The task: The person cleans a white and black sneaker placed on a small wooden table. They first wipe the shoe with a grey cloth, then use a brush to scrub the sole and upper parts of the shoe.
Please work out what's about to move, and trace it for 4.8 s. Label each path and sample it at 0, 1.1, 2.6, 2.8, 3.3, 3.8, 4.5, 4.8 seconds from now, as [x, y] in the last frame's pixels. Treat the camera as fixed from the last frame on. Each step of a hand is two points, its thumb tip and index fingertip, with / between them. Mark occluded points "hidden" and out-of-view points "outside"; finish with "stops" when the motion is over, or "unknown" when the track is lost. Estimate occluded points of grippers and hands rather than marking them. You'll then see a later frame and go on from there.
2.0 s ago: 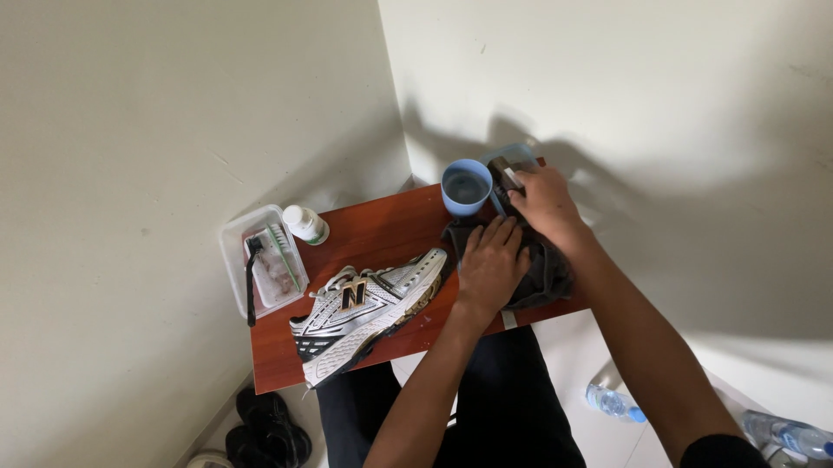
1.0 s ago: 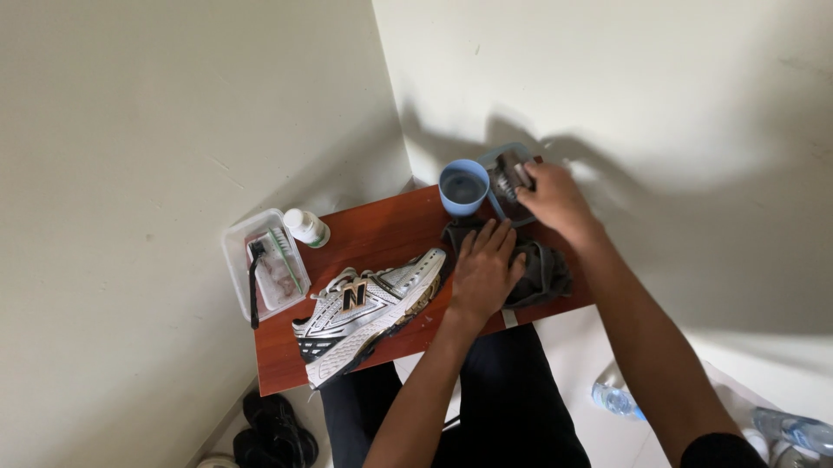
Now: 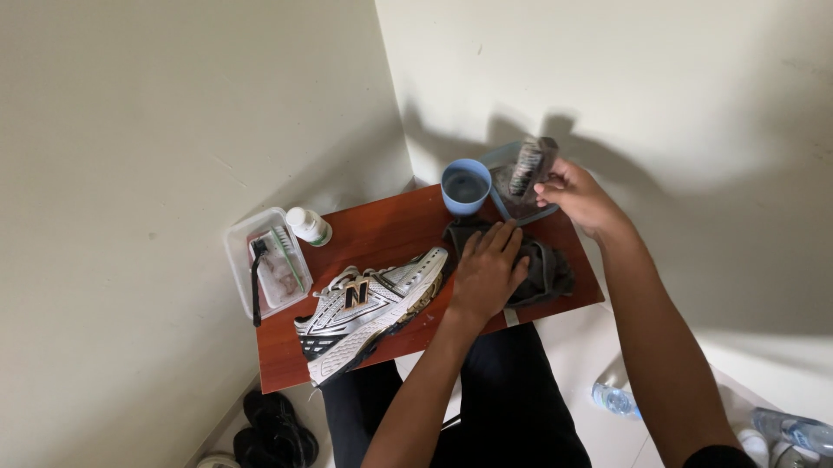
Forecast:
white and black sneaker: [370, 312] [401, 278] [427, 287] [426, 281] [423, 296] [416, 287] [398, 294] [407, 290]
wooden scrub brush: [534, 168] [480, 230] [420, 261] [472, 207] [499, 239] [467, 253] [440, 249] [453, 239]
left hand: [527, 256]/[521, 230] [399, 319]/[368, 260] [472, 296]/[398, 241] [464, 313]/[394, 240] [458, 343]/[402, 269] [480, 301]/[390, 256] [452, 272]/[391, 255] [477, 286]/[395, 254]
right hand: [537, 193]/[532, 174] [502, 237]/[479, 203] [441, 268]/[415, 248] [479, 227]/[483, 179] [512, 258]/[491, 229] [462, 269]/[465, 222] [439, 263]/[437, 223] [448, 250]/[446, 209]

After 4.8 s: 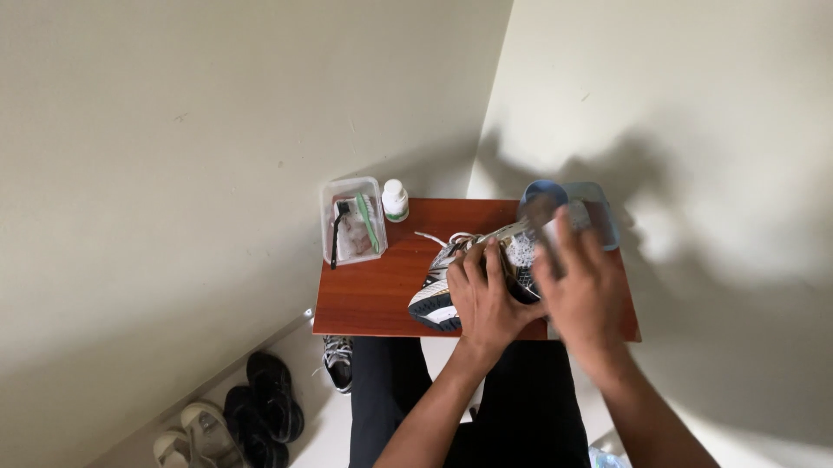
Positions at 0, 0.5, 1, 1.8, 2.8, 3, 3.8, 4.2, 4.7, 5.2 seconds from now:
white and black sneaker: [489, 270] [481, 275] [479, 277] [479, 276] [486, 261] [493, 270] [478, 271] stops
wooden scrub brush: [548, 234] [525, 254] [533, 225] [516, 230] [545, 269] [541, 250] [542, 234] [513, 229] [521, 239] [499, 240]
left hand: [545, 288]/[492, 235] [533, 273]/[502, 239] [536, 278]/[506, 239] [553, 302]/[504, 244] [532, 298]/[469, 224] [539, 310]/[485, 236] [528, 308]/[467, 237] [529, 304]/[461, 238] [524, 294]/[453, 232] [538, 301]/[477, 237]
right hand: [538, 244]/[552, 207] [519, 264]/[528, 232] [526, 235]/[541, 201] [516, 242]/[511, 212] [548, 284]/[541, 248] [541, 264]/[539, 223] [535, 249]/[544, 201] [504, 247]/[508, 193] [514, 255]/[514, 204] [503, 258]/[495, 223]

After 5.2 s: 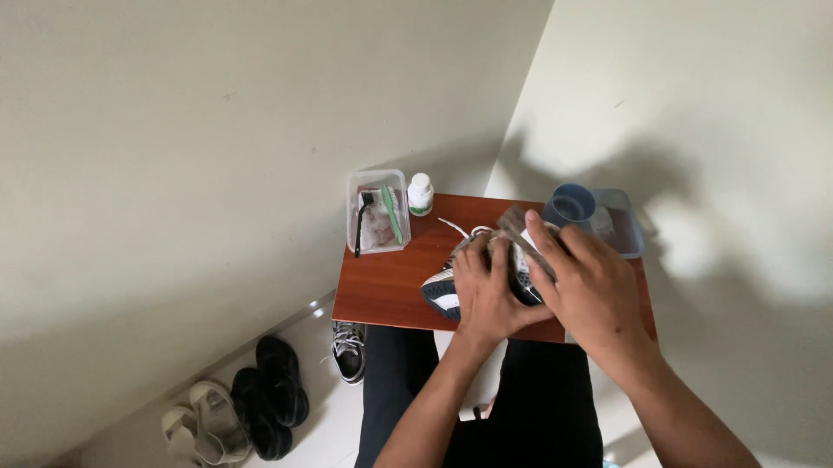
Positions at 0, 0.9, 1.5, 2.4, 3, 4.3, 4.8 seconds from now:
white and black sneaker: [501, 270] [507, 263] [511, 267] [515, 259] [514, 265] [510, 260] [515, 264]
wooden scrub brush: [528, 239] [553, 255] [537, 248] [582, 273] [555, 220] [542, 252] [587, 213]
right hand: [531, 257]/[527, 221] [560, 272]/[551, 242] [549, 257]/[543, 222] [586, 288]/[576, 255] [550, 238]/[556, 199] [553, 265]/[543, 231] [579, 230]/[602, 180]

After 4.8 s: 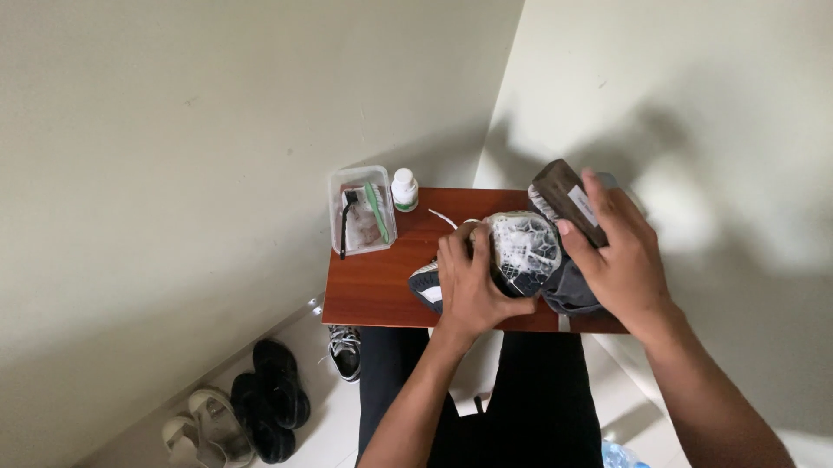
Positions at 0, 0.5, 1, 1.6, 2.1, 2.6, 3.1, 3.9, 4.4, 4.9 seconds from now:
wooden scrub brush: [569, 203] [556, 235] [530, 235] [516, 224] [534, 215] [545, 247] [555, 246] [532, 229] [559, 263] [532, 236]
left hand: [546, 301]/[488, 225] [541, 289]/[480, 216] [544, 289]/[484, 217] [559, 297]/[503, 231] [565, 305]/[513, 228] [557, 288]/[496, 220] [555, 290]/[497, 220] [568, 294]/[508, 225] [562, 292]/[499, 220] [558, 297]/[503, 221]
right hand: [561, 220]/[582, 168] [555, 252]/[557, 210] [535, 256]/[526, 220] [522, 242]/[517, 212] [533, 231]/[532, 199] [550, 265]/[545, 233] [561, 267]/[558, 237] [532, 243]/[531, 212] [559, 285]/[558, 254] [537, 252]/[532, 222]

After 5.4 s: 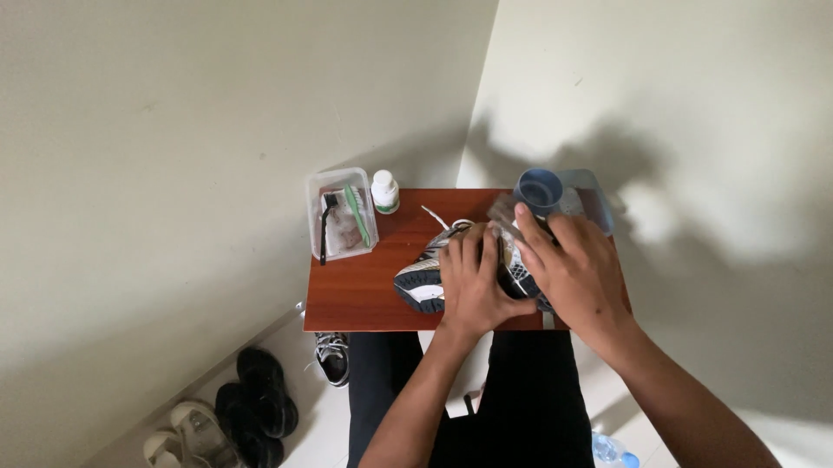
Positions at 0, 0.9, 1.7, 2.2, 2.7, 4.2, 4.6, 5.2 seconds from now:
white and black sneaker: [479, 264] [485, 259] [486, 254] [482, 246] [484, 248] [486, 254] [489, 251] [480, 242]
wooden scrub brush: [517, 224] [542, 215] [528, 260] [515, 254] [528, 240] [519, 231] [543, 212] [530, 227]
left hand: [550, 301]/[494, 227] [550, 293]/[490, 221] [526, 274]/[482, 220] [524, 263]/[470, 211] [542, 270]/[471, 211] [531, 269]/[484, 218] [533, 273]/[483, 220] [524, 266]/[458, 209]
right hand: [516, 241]/[513, 209] [539, 233]/[543, 199] [530, 281]/[531, 248] [519, 274]/[515, 243] [542, 250]/[519, 226] [520, 248]/[523, 214] [540, 227]/[546, 193] [533, 248]/[537, 215]

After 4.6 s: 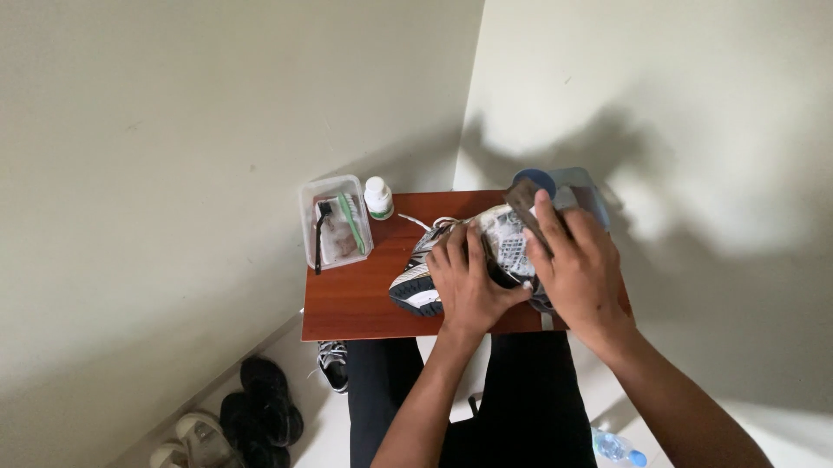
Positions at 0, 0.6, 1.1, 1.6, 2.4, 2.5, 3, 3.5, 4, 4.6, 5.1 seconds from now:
white and black sneaker: [482, 255] [472, 246] [458, 240] [454, 240] [466, 250] [464, 250] [459, 242] [456, 241] [461, 244] stops
wooden scrub brush: [534, 214] [521, 230] [532, 225] [517, 227] [505, 235] [488, 231] [534, 232] [497, 263] [521, 215] [500, 223] [478, 250]
left hand: [527, 275]/[474, 224] [518, 269]/[449, 214] [508, 266]/[430, 205] [508, 271]/[427, 207] [516, 281]/[448, 207] [516, 276]/[445, 207] [513, 276]/[435, 203] [510, 267]/[431, 204] [510, 276]/[433, 206] [513, 269]/[440, 210] [500, 261]/[440, 211]
right hand: [531, 229]/[536, 195] [525, 250]/[528, 218] [543, 236]/[526, 210] [525, 239]/[512, 218] [512, 246]/[494, 218] [500, 230]/[479, 203] [542, 249]/[531, 221] [509, 270]/[495, 253] [527, 233]/[521, 202] [508, 242]/[498, 211] [490, 259]/[471, 233]

